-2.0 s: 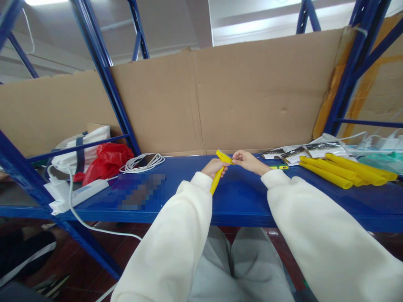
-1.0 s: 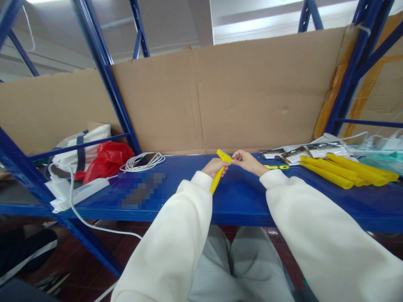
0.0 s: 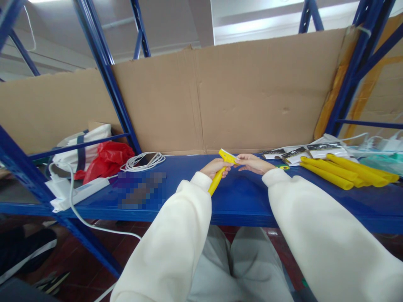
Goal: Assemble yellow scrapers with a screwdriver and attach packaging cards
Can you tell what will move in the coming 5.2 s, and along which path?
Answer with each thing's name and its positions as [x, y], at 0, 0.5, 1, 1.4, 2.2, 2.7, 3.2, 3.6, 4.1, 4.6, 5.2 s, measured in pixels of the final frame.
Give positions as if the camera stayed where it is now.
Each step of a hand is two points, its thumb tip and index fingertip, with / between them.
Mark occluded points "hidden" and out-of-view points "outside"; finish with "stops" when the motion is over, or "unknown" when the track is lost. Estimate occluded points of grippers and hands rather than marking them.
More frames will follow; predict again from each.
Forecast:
green and yellow screwdriver: [279, 168] [279, 168] [271, 168] [267, 168] [249, 156] [244, 153] [243, 153] [243, 153] [241, 153] stops
left hand: [237, 165]/[232, 165] [235, 165]/[232, 165] [229, 164]/[228, 163] [226, 165]/[225, 164] [225, 164]/[223, 164] [226, 161]/[223, 162] [226, 161]/[224, 162] [226, 161]/[222, 163] [227, 162]/[222, 163] [227, 161]/[222, 163] [224, 163]/[221, 165]

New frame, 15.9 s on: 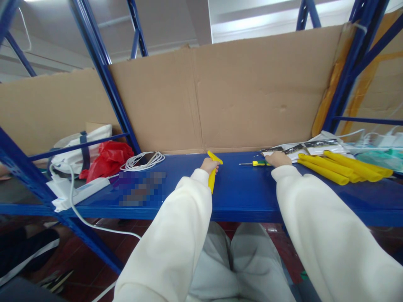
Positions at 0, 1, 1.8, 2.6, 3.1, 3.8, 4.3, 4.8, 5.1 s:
yellow T-shaped scraper: [214, 169] [214, 168] [226, 162] [228, 165] [230, 165] [230, 164] [227, 159] stops
green and yellow screwdriver: [258, 164] [273, 164] stops
left hand: [221, 162]/[220, 162] [220, 162]/[219, 156] [221, 167]/[231, 159] [223, 169]/[234, 163] [225, 169]/[234, 164] [224, 168]/[234, 163] [221, 164]/[231, 157] stops
right hand: [264, 156]/[270, 156] [261, 164]/[257, 164] [263, 160]/[262, 159] [259, 159]/[253, 157] [255, 159]/[253, 157] [253, 161]/[251, 162] [235, 158]/[235, 159] [234, 161]/[233, 162] [234, 162]/[234, 162]

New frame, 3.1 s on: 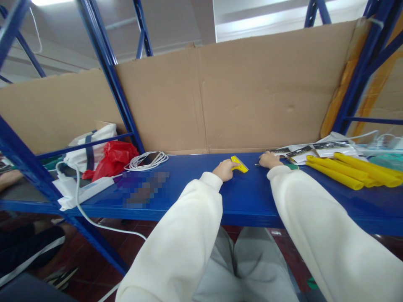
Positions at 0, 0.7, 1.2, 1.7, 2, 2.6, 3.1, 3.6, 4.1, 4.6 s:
yellow T-shaped scraper: [235, 166] [235, 165] [232, 160] [233, 160] [233, 161] [231, 158] [233, 160] [234, 161] stops
left hand: [229, 170]/[239, 165] [229, 169]/[238, 164] [226, 165]/[236, 158] [226, 165]/[237, 160] [227, 166]/[238, 160] [226, 163]/[236, 157] [227, 168]/[238, 157] [227, 169]/[239, 160] [228, 169]/[240, 160] [229, 169]/[242, 160]
right hand: [260, 160]/[258, 158] [258, 163]/[256, 163] [240, 159]/[240, 160] [239, 162]/[238, 163] [239, 163]/[239, 163] [238, 158]/[237, 158] [240, 159]/[240, 161] [241, 159]/[241, 161] [255, 155]/[251, 154] [265, 160]/[259, 159]

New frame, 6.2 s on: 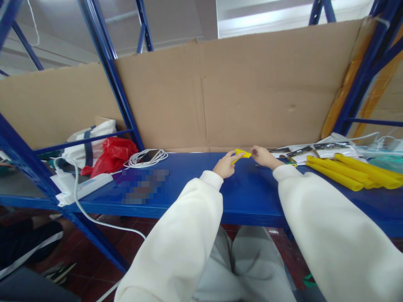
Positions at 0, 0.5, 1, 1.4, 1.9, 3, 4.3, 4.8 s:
yellow T-shaped scraper: [238, 156] [230, 169] [231, 170] [231, 170] [231, 170] [232, 171] [226, 167] [226, 168]
left hand: [232, 165]/[244, 154] [238, 168]/[236, 151] [238, 170]/[236, 153] [240, 170]/[236, 154] [239, 170]/[238, 154] [239, 172]/[241, 155] [231, 165]/[227, 151] [231, 165]/[226, 151]
right hand: [252, 156]/[248, 155] [240, 157]/[243, 155] [240, 158]/[242, 155] [240, 157]/[242, 155] [239, 157]/[242, 154] [240, 158]/[240, 158] [283, 163]/[280, 162] unknown

